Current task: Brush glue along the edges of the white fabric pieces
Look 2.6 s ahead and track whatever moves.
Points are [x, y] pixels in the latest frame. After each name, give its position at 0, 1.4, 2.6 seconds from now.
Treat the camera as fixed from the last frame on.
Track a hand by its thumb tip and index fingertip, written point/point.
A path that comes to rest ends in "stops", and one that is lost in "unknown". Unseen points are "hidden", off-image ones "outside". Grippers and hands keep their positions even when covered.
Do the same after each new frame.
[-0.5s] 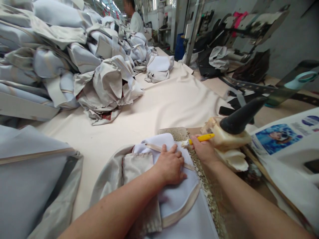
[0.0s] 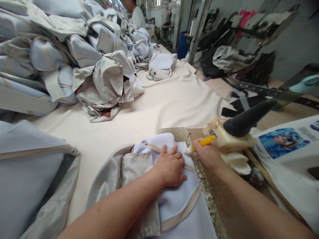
yellow-handled glue brush: [200, 144] [225, 192] [226, 192]
white fabric bag piece with grey lining: [157, 187] [157, 194] [153, 194]
left hand: [188, 178]/[186, 163] [187, 179]/[186, 163] [196, 228]/[197, 203]
right hand: [194, 142]/[196, 150] [210, 182]/[212, 193] [212, 187]/[211, 191]

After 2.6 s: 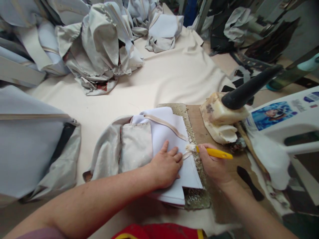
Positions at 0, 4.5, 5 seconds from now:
white fabric bag piece with grey lining: [149, 156] [97, 44] [97, 44]
white fabric bag piece with grey lining: [35, 146] hidden [137, 139]

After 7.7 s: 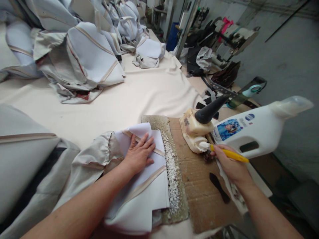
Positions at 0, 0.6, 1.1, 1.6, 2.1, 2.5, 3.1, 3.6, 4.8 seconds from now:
yellow-handled glue brush: [224, 153] [222, 162] [230, 168] [194, 141] [176, 147] [180, 152] [180, 180] [183, 201] [217, 222]
white fabric bag piece with grey lining: [125, 178] [128, 178] [129, 181] [130, 181] [129, 181] [130, 180] [131, 180] [132, 176] [124, 180]
left hand: [154, 159]/[156, 146] [155, 160]/[155, 146] [154, 162]/[155, 147] [155, 163]/[155, 147] [155, 162]/[155, 147] [154, 162]/[155, 147] [155, 162]/[156, 148] [155, 161]/[156, 147] [118, 230]/[130, 207]
right hand: [213, 151]/[211, 149] [213, 157]/[212, 155] [214, 161]/[214, 159] [180, 135]/[179, 138] [168, 142]/[169, 148] [170, 151]/[170, 155] [170, 172]/[172, 181] [172, 189]/[174, 197] [202, 210]/[198, 207]

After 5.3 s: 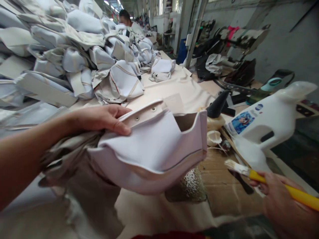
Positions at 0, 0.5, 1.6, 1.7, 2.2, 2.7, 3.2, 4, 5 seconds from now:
yellow-handled glue brush: hidden hidden [187, 134] [190, 145] [192, 154] [193, 158] [197, 174] [197, 181] [202, 214]
white fabric bag piece with grey lining: [135, 153] [157, 161] [155, 164] [155, 164] [155, 166] [153, 165] [152, 165] [153, 161] [149, 158]
left hand: [133, 133]/[141, 130] [171, 138]/[172, 130] [174, 147]/[174, 141] [174, 148]/[174, 141] [174, 148]/[174, 141] [174, 149]/[174, 141] [174, 148]/[174, 141] [174, 149]/[174, 141] [175, 199]/[171, 184]

